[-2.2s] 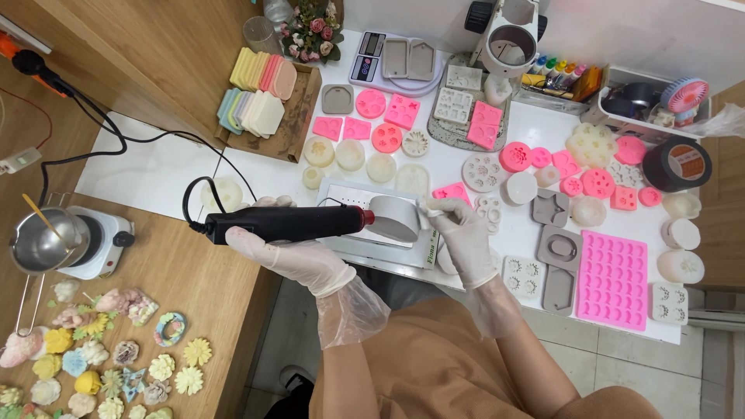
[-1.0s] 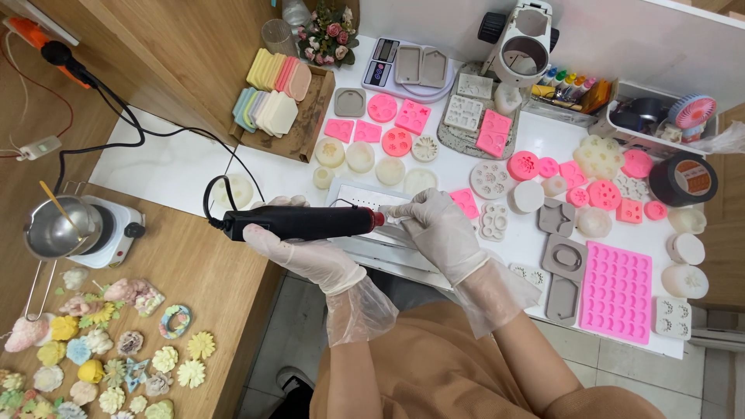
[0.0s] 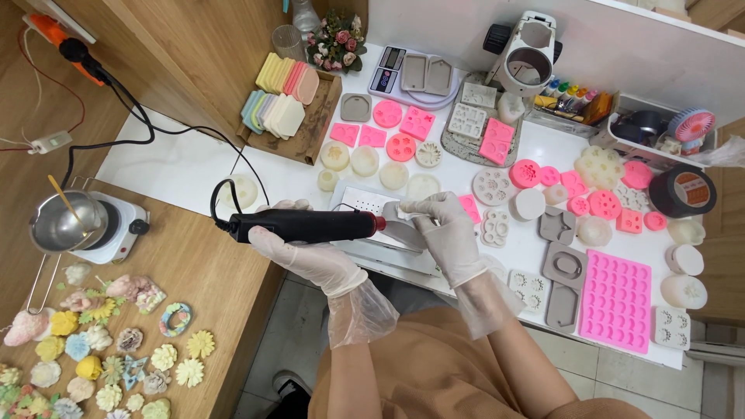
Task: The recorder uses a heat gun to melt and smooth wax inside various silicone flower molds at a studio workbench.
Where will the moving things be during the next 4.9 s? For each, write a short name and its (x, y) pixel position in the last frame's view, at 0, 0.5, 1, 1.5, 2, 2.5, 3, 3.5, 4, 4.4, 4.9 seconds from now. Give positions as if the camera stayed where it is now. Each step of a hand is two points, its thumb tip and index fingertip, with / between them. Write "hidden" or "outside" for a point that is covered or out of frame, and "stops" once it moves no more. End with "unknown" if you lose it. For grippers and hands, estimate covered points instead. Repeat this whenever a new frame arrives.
black heat gun with red nozzle: (306, 226) (304, 230) (316, 227) (296, 235) (289, 235) (288, 236) (290, 236) (287, 237) (293, 236) (289, 237) (287, 235)
round grey silicone mold: (403, 225) (400, 224) (415, 246) (401, 241) (388, 209) (389, 205) (392, 212) (404, 225) (393, 235) (398, 229) (399, 219)
crumpled white tissue: (406, 213) (421, 204) hidden hidden hidden hidden hidden hidden (395, 198) (405, 196) (417, 194)
left hand: (250, 235)/(276, 208) (245, 243)/(273, 212) (262, 235)/(281, 208) (239, 249)/(266, 224) (220, 260)/(252, 228) (219, 261)/(249, 228) (215, 264)/(253, 228) (212, 265)/(253, 229) (224, 256)/(257, 226) (219, 259)/(258, 225) (212, 259)/(246, 228)
right hand: (413, 219)/(404, 208) (423, 202)/(418, 196) (444, 251)/(437, 251) (415, 231)/(405, 228) (411, 205)/(398, 206) (411, 198)/(400, 190) (396, 188)/(384, 192) (398, 185)/(386, 194) (402, 188)/(387, 191) (421, 205)/(405, 205) (425, 192)/(412, 187)

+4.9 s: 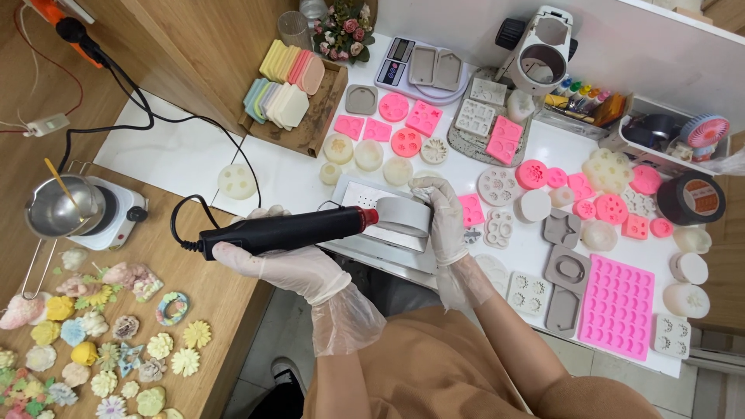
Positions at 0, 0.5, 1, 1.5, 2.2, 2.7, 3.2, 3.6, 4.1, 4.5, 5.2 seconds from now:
black heat gun with red nozzle: (289, 230) (289, 231) (288, 232) (278, 235) (291, 221) (295, 218) (298, 213) (293, 218) (288, 232) (280, 240) (279, 243)
round grey silicone mold: (403, 216) (402, 215) (391, 214) (394, 216) (398, 219) (399, 218) (399, 219) (401, 219) (398, 219) (404, 220) (384, 211)
crumpled white tissue: (421, 192) (426, 191) (406, 182) (399, 198) (410, 205) (410, 206) (408, 208) (403, 207) (391, 210) (400, 203) (394, 172)
left hand: (211, 253)/(247, 222) (213, 252)/(247, 222) (215, 254)/(254, 222) (205, 260)/(247, 227) (224, 239)/(254, 208) (227, 236)/(264, 205) (234, 219)/(264, 197) (229, 221)/(255, 201) (223, 233)/(251, 213) (209, 247)/(247, 224) (206, 256)/(244, 229)
right hand: (430, 190)/(417, 185) (440, 189)/(426, 178) (419, 189)/(405, 177) (410, 203)/(391, 190) (416, 207)/(403, 195) (419, 207)/(409, 201) (417, 210)/(405, 203) (408, 209)/(403, 194) (398, 212)/(393, 203) (406, 205)/(400, 197) (401, 178)/(393, 168)

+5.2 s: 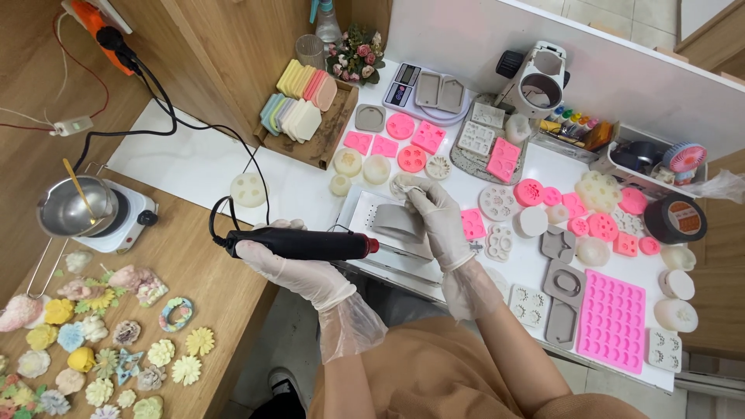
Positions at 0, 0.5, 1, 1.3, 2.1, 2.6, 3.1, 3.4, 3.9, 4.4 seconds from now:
black heat gun with red nozzle: (303, 244) (305, 246) (298, 242) (310, 233) (323, 227) (331, 227) (328, 227) (333, 223) stops
crumpled white tissue: (406, 186) (442, 194) (420, 249) (413, 243) (432, 265) hidden hidden hidden hidden hidden
left hand: (237, 252)/(269, 231) (236, 252)/(266, 233) (230, 254)/(268, 231) (235, 247)/(272, 221) (250, 243)/(279, 216) (257, 241)/(285, 215) (251, 242)/(285, 216) (257, 233)/(285, 212) (255, 231)/(288, 204) (260, 229)/(291, 206)
right hand: (413, 191)/(405, 182) (447, 199)/(438, 190) (417, 237)/(407, 237) (416, 231)/(405, 231) (435, 267)/(425, 262) (407, 258)/(396, 248) (414, 254)/(403, 248) (411, 262)/(399, 254) (414, 256)/(401, 249) (407, 263)/(396, 255)

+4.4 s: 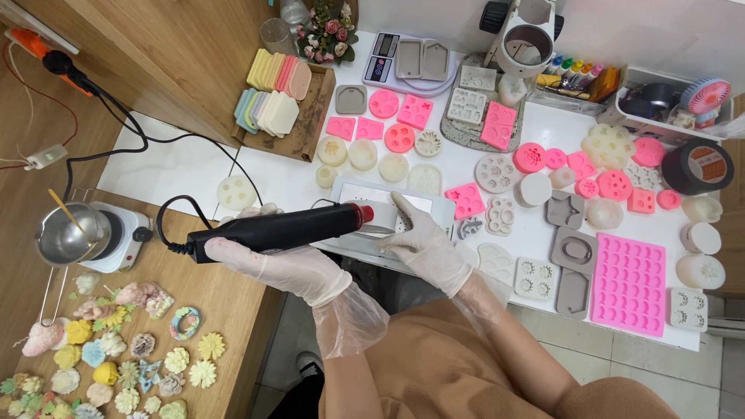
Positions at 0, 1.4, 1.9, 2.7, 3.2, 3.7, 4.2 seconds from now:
black heat gun with red nozzle: (281, 230) (267, 225) (281, 216) (225, 244) (205, 290) (201, 294) (201, 294)
round grey silicone mold: (374, 218) (395, 219) (399, 219) (396, 224) (402, 224) (399, 224) (405, 227)
crumpled white tissue: hidden hidden hidden (411, 254) (413, 254) (411, 254) (425, 221)
left hand: (206, 251)/(247, 217) (197, 238)/(225, 214) (214, 217)/(235, 200) (174, 227)/(182, 242) (169, 273)/(179, 296) (380, 243)/(345, 191) (412, 243)/(400, 210)
right hand: (393, 251)/(380, 245) (413, 253)/(400, 247) (414, 255)/(403, 248) (411, 259)/(402, 251) (411, 260)/(405, 252) (413, 259)/(405, 254) (436, 226)/(431, 206)

